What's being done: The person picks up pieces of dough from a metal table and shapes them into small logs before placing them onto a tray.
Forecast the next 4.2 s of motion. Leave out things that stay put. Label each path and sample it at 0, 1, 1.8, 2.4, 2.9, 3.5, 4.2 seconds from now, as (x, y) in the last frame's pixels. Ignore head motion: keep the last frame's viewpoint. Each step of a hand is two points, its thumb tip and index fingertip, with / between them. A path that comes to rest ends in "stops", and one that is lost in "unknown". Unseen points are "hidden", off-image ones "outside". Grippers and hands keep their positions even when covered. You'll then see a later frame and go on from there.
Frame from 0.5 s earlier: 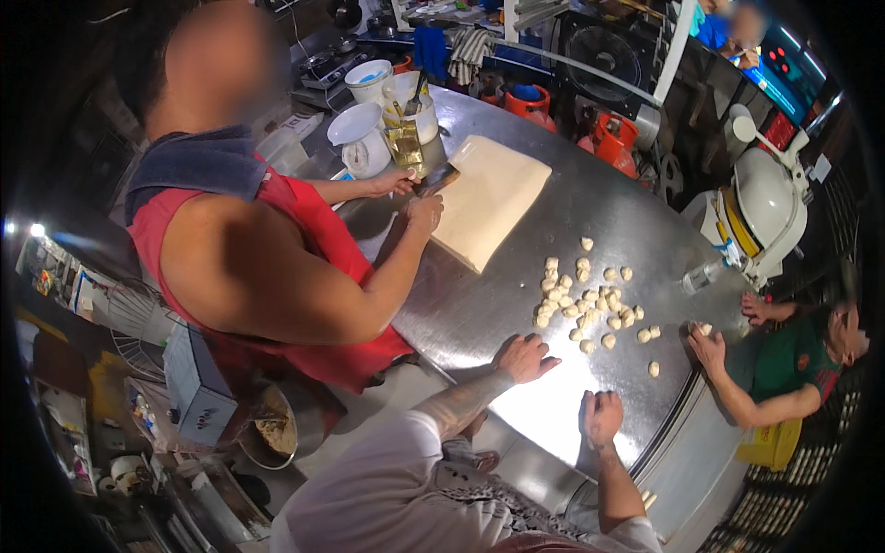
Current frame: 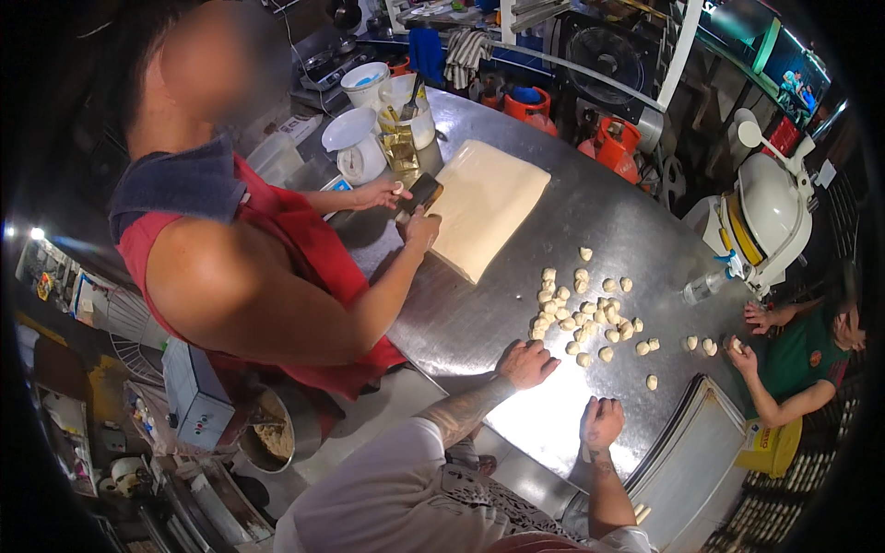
small dough piece: (531, 365) (495, 375) (502, 385) (503, 387) (494, 382) (491, 365) (493, 368)
small dough piece: (603, 416) (600, 437) stops
left hand: (555, 364)/(541, 361) (522, 382)/(517, 367) (525, 393)/(520, 376) (524, 396)/(521, 381) (522, 388)/(517, 372) (513, 373)/(503, 364) (522, 371)/(507, 365)
right hand: (595, 402)/(599, 409) (587, 426)/(601, 416) (588, 438)/(604, 420) (588, 441)/(605, 420) (585, 433)/(601, 417) (580, 433)/(589, 430) (576, 427)/(592, 422)

